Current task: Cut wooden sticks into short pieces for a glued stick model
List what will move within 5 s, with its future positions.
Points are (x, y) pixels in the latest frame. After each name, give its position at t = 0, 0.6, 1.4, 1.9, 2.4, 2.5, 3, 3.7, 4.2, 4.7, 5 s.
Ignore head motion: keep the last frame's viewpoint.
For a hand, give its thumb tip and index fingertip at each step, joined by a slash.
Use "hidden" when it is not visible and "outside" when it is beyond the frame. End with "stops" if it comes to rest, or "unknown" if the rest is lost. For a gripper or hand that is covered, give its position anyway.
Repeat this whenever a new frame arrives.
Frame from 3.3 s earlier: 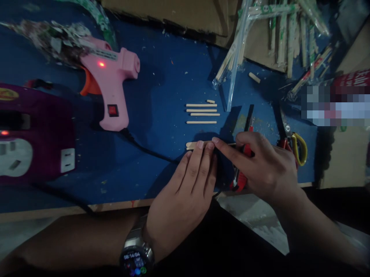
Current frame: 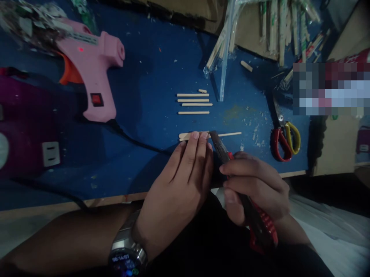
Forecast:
red and black utility knife: (240, 189) (234, 191) (228, 190) (230, 190) (232, 188) (232, 188) (228, 190) (226, 192) (226, 188) stops
right hand: (228, 183)/(224, 192) (221, 187)/(217, 195) (218, 190)/(214, 198) (219, 186)/(216, 193) (220, 183)/(216, 192) (222, 186)/(218, 193) (217, 188)/(216, 200) (216, 193)/(213, 202) (214, 186)/(213, 195) (215, 188)/(214, 197) (215, 190)/(214, 200)

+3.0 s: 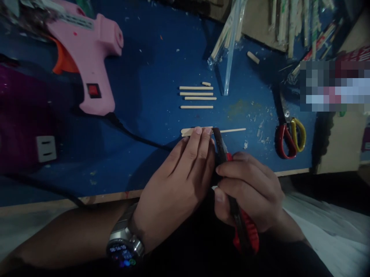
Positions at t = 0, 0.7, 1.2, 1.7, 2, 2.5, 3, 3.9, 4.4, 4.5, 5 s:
left hand: (207, 171)/(216, 140) (211, 174)/(215, 140) (211, 173)/(216, 139) (209, 171)/(215, 139) (210, 172)/(216, 139) (209, 172)/(216, 140) (208, 171)/(215, 139) (208, 172)/(215, 140) (207, 176)/(215, 142) (206, 180)/(214, 144) (205, 168)/(209, 133)

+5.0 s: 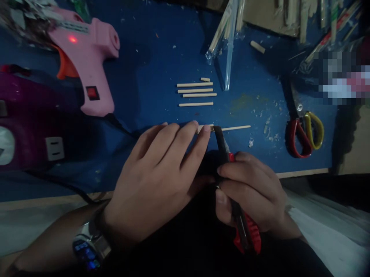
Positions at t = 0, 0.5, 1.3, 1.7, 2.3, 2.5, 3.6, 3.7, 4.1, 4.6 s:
red and black utility knife: (234, 187) (233, 187) (238, 197) (241, 192) (236, 189) (233, 188) (229, 183) (229, 188) (229, 190) (225, 180)
flat popsicle stick piece: (195, 128) (179, 114) stops
left hand: (206, 167)/(208, 130) (201, 165)/(198, 123) (211, 170)/(211, 130) (208, 171)/(211, 130) (204, 169)/(211, 131) (204, 168)/(211, 130) (209, 170)/(211, 129) (208, 169)/(212, 128) (211, 167)/(211, 125) (209, 168)/(212, 125)
right hand: (220, 186)/(221, 197) (220, 186)/(221, 197) (224, 192)/(222, 203) (231, 188)/(226, 196) (210, 191)/(218, 195) (212, 188)/(217, 196) (213, 182)/(213, 195) (215, 186)/(214, 197) (213, 185)/(214, 199) (211, 181)/(213, 196)

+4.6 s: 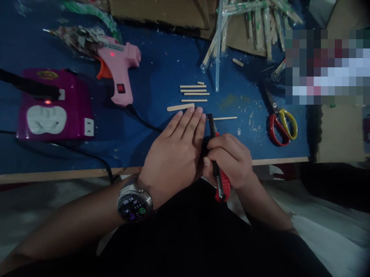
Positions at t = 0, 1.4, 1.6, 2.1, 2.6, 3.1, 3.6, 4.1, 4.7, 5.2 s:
red and black utility knife: (218, 158) (226, 166) (228, 164) (248, 156) (269, 148) (252, 163) (246, 158) (231, 132) (227, 122) (234, 120)
long thin wooden stick: (209, 119) (208, 117) (208, 118) (208, 120) (208, 127) (225, 140) (220, 143) (211, 141) (211, 130) (207, 126)
left hand: (205, 152)/(206, 117) (208, 148)/(205, 111) (207, 148)/(205, 111) (201, 139)/(206, 116) (204, 130)/(196, 132) (222, 143)/(217, 147) (215, 143)/(213, 146) (202, 146)/(203, 145) (207, 146)/(209, 130) (206, 159)/(207, 127)
right hand: (207, 160)/(209, 170) (213, 164)/(215, 173) (214, 161)/(216, 167) unknown

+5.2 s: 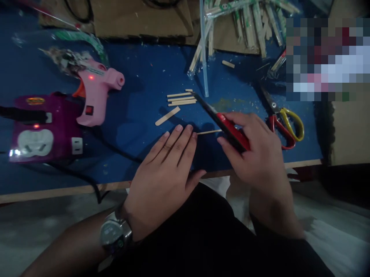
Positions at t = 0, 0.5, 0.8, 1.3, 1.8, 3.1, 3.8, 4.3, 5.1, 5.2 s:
red and black utility knife: (226, 126) (240, 148) (233, 152) (226, 155) (229, 154) (221, 156) (219, 154) stops
long thin wooden stick: (199, 134) (201, 131) (200, 132) (201, 130) (205, 130) (205, 130) (205, 127) stops
left hand: (200, 169)/(198, 135) (201, 167)/(203, 129) (201, 169)/(197, 129) (202, 167)/(202, 128) (209, 167)/(205, 129) (211, 166)/(205, 129) (206, 156)/(202, 120) (207, 155)/(200, 120) (208, 155)/(199, 117) (209, 154)/(200, 117)
right hand: (223, 139)/(218, 117) (241, 162)/(236, 131) (237, 168)/(233, 134) (228, 172)/(223, 137) (231, 170)/(229, 136) (224, 172)/(222, 137) (220, 166)/(214, 135) (220, 166)/(216, 135) (217, 165)/(215, 134) (216, 165)/(214, 134)

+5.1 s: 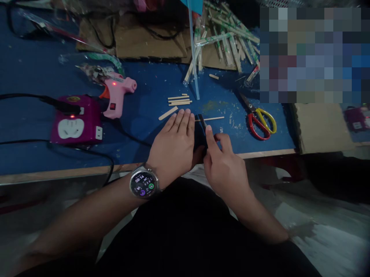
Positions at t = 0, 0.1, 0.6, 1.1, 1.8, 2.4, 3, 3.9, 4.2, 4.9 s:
red and black utility knife: (207, 139) (207, 142) (209, 139) (218, 139) (218, 139) (224, 137) (213, 143) stops
right hand: (208, 152)/(206, 127) (208, 152)/(204, 128) (207, 153)/(206, 129) (227, 123)/(226, 109) (244, 120)/(240, 113) (222, 142)/(219, 124) (210, 150)/(205, 127) (209, 148)/(204, 125) stops

